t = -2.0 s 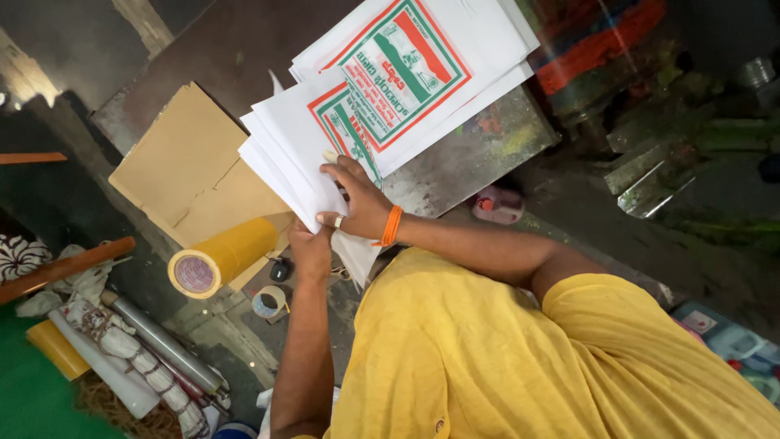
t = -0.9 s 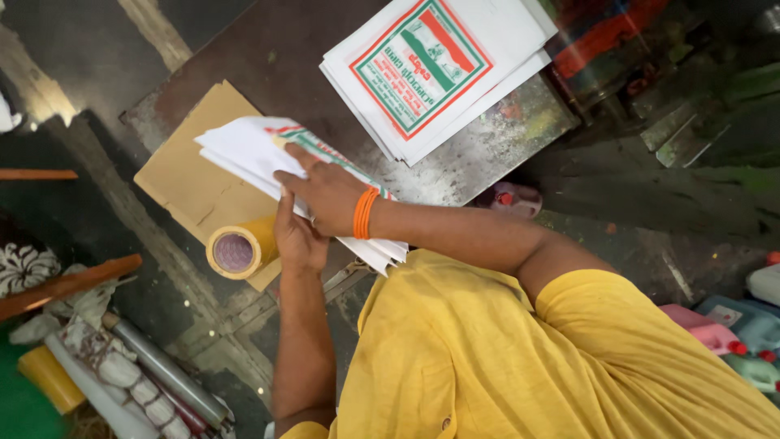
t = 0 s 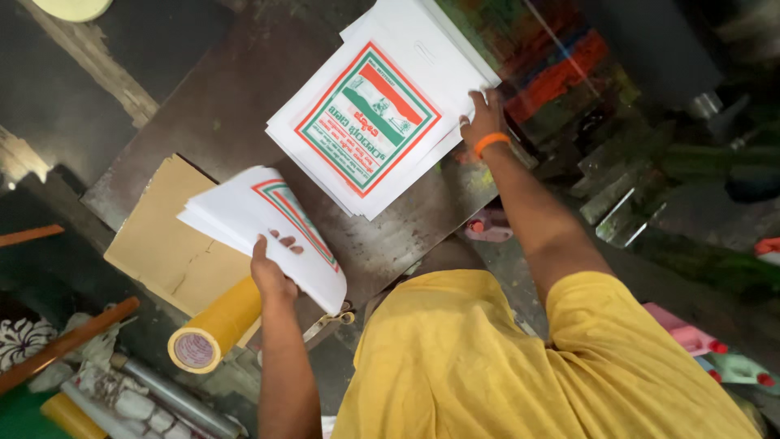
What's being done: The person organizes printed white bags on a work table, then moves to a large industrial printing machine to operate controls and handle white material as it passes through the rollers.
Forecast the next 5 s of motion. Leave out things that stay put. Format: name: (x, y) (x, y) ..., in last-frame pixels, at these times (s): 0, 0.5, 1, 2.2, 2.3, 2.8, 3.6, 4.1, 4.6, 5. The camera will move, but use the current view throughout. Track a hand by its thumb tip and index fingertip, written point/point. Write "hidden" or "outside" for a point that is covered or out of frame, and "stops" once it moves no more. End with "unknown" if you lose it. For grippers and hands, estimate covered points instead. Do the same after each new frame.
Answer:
bunch of folded printed white bags: (268, 232) (296, 210) (285, 209) (304, 181) stops
printed white bag: (378, 112) (378, 112) (373, 117) (150, 283) (147, 282) (272, 235) (259, 234) (213, 229) (218, 220) (223, 213)
printed white bag: hidden hidden hidden (374, 123) (374, 123) (374, 123) (372, 124) (290, 198) (268, 221) (156, 276)
left hand: (262, 237)/(276, 233) (284, 239)/(285, 237) (258, 251)/(226, 253) (123, 396)/(155, 350) (151, 366)/(180, 328) (259, 251)/(288, 234) (250, 264)/(274, 245) (269, 245)/(269, 237) (253, 271)/(250, 265) (179, 290)/(162, 292)
right hand: (463, 119)/(471, 95) (446, 109)/(449, 72) (433, 121)/(434, 85) (456, 109)/(466, 73) (457, 111)/(466, 74) (454, 115)/(462, 77) (433, 113)/(444, 74) (333, 291)/(302, 272) (325, 305)/(298, 283) (431, 147)/(443, 116)

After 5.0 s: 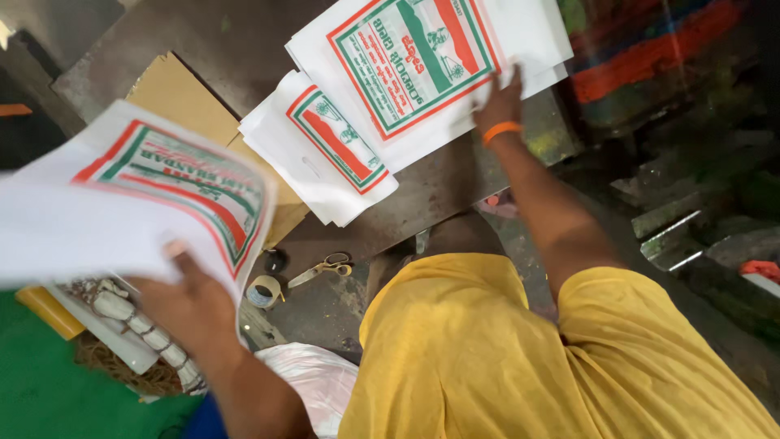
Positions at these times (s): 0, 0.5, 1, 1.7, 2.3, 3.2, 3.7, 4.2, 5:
printed white bag: (146, 207) (275, 161) (277, 170) (344, 225) stops
printed white bag: (424, 59) (424, 59) (424, 59) (391, 70) (340, 152) (289, 185) (220, 234) (211, 226) (266, 182)
printed white bag: hidden hidden hidden hidden hidden hidden (295, 163) (360, 136) (438, 104)
left hand: (177, 241)/(156, 237) (274, 181)/(283, 179) (272, 206)/(262, 205) (314, 206)/(283, 200) (341, 174)/(340, 162) (258, 255)/(281, 225) (193, 270)/(179, 257) (141, 284)/(156, 259) (273, 220)/(239, 211)
right hand: (471, 106)/(494, 71) (505, 73)/(523, 32) (499, 74)/(502, 34) (438, 90)/(419, 60) (360, 188)/(358, 147) (302, 279)/(272, 232) (340, 180)/(339, 139) unknown

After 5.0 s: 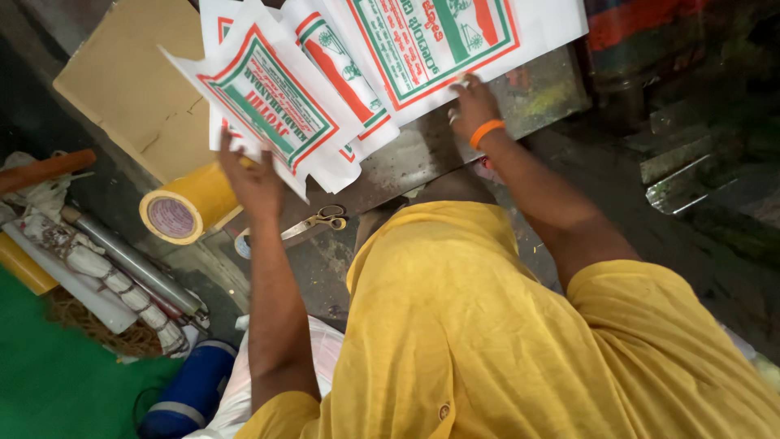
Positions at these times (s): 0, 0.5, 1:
left hand: (269, 146)/(232, 133) (372, 233)/(361, 215) (324, 150)/(329, 142)
right hand: (454, 113)/(453, 89) (432, 107)/(420, 90) unknown

